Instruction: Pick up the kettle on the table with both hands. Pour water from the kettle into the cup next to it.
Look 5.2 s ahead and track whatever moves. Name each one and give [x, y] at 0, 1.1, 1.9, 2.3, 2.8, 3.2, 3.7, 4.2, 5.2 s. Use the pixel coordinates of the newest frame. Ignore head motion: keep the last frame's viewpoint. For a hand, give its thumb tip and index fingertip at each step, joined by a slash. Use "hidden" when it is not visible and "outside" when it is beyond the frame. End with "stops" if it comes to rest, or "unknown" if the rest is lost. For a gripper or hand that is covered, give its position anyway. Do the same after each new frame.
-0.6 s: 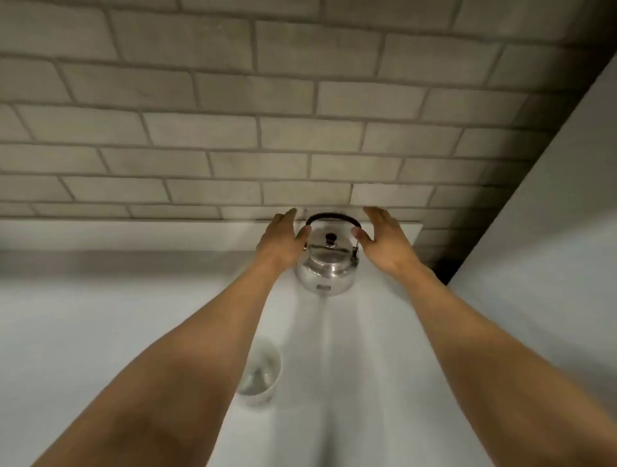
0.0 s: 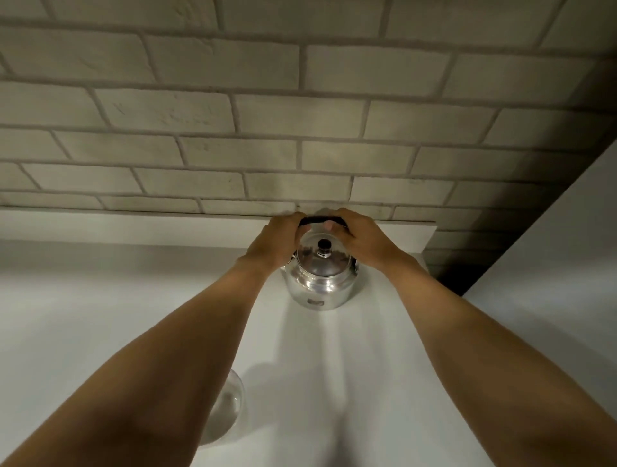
silver kettle with black handle: [322, 272] outside outside outside [330, 451] [326, 435] [323, 432] [325, 434] [325, 437]
left hand: [307, 224]/[307, 228] outside/[296, 401] outside outside/[307, 436] outside/[285, 398] [309, 461]/[280, 389] [306, 453]/[276, 383] [304, 459]/[272, 388] [303, 459]/[270, 386]
right hand: [327, 221]/[320, 223] [358, 412]/[368, 389] outside/[299, 452] [267, 419]/[281, 391] [209, 385]/[233, 361] [194, 380]/[217, 357] [187, 378]/[212, 358] [175, 386]/[201, 364] [165, 393]/[196, 366]

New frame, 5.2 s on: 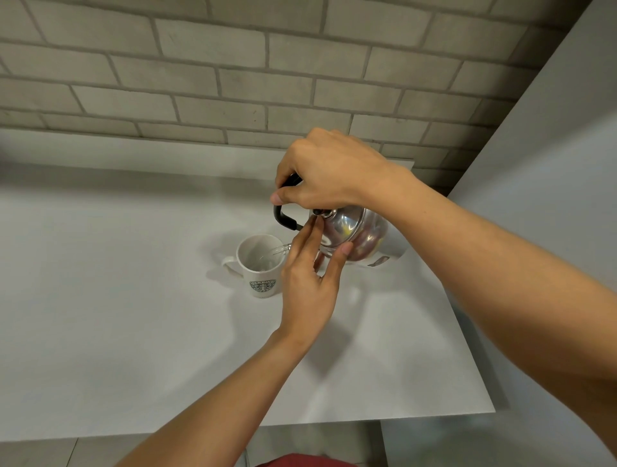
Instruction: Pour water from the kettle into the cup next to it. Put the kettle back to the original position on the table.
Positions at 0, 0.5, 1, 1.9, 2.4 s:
silver kettle with black handle: [354, 232] [353, 232] [353, 238] [353, 271] [364, 228]
left hand: [342, 242]/[317, 213] [340, 243]/[314, 215] [340, 249]/[319, 218] [331, 223]/[337, 207] [339, 181]/[341, 177]
right hand: [268, 192]/[278, 189] [265, 194]/[277, 191] [271, 193]/[283, 191] [365, 203]/[362, 200] [408, 193]/[402, 174]

